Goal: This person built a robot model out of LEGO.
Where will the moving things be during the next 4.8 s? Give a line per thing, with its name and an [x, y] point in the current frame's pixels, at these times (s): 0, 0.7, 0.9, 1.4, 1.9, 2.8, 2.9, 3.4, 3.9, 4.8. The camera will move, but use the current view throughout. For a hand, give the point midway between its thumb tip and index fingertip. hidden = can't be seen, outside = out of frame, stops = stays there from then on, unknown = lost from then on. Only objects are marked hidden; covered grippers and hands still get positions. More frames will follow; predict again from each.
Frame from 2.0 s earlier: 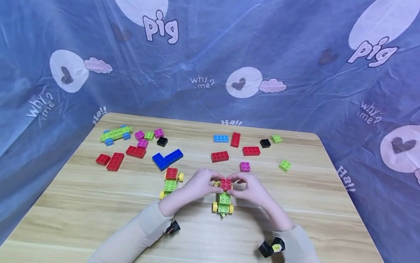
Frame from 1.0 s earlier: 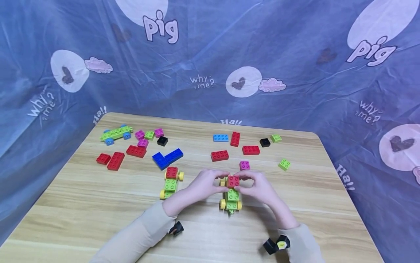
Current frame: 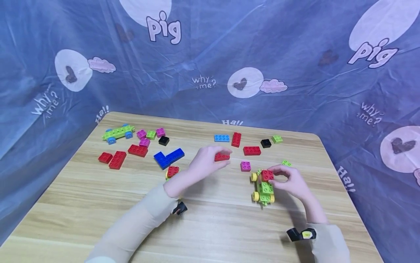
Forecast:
light blue 2x4 brick: [222, 137] [222, 137] [222, 137] [222, 137] [222, 137] [222, 137] [222, 137] [223, 138] [223, 133] [234, 119]
left hand: [235, 157] [233, 127] [230, 125] [225, 125] [227, 126] [223, 138] [224, 138] [223, 138] [223, 133] [234, 122]
right hand: [273, 178] [274, 179] [274, 179] [274, 178] [276, 178] [278, 179] [279, 179] [278, 178] [276, 176] [268, 164]

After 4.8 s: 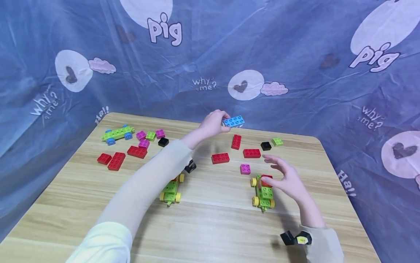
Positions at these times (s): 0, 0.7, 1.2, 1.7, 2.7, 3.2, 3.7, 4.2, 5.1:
light blue 2x4 brick: [234, 121] [239, 142] [231, 170] [222, 186] [216, 204] [212, 217] [210, 224] stops
left hand: [234, 124] [237, 145] [230, 174] [221, 189] [215, 207] [209, 222] [207, 228] stops
right hand: [268, 167] [259, 165] [251, 173] [236, 187] [226, 208] [221, 223] [220, 230] stops

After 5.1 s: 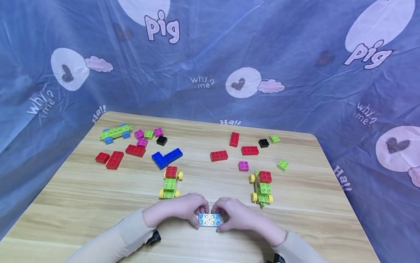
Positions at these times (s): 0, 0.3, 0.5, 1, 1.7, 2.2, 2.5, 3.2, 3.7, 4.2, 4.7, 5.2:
red 2x4 brick: [219, 156] [219, 156] [219, 156] [219, 156] [219, 156] [219, 156] [219, 156] [219, 155] [218, 155] [219, 152] [218, 145] [217, 145]
right hand: [218, 225] [218, 215] [219, 200] [223, 165] [225, 141] [222, 149] [221, 153] [223, 158] [224, 157] [222, 154] [222, 147] [221, 147]

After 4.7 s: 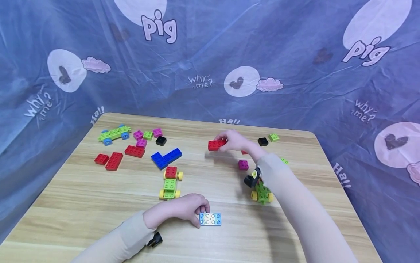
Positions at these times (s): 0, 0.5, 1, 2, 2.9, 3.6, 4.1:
red 2x4 brick: [217, 145] [216, 145] [216, 161] [223, 203] [222, 216] stops
right hand: [221, 146] [220, 146] [220, 164] [226, 209] [224, 222] stops

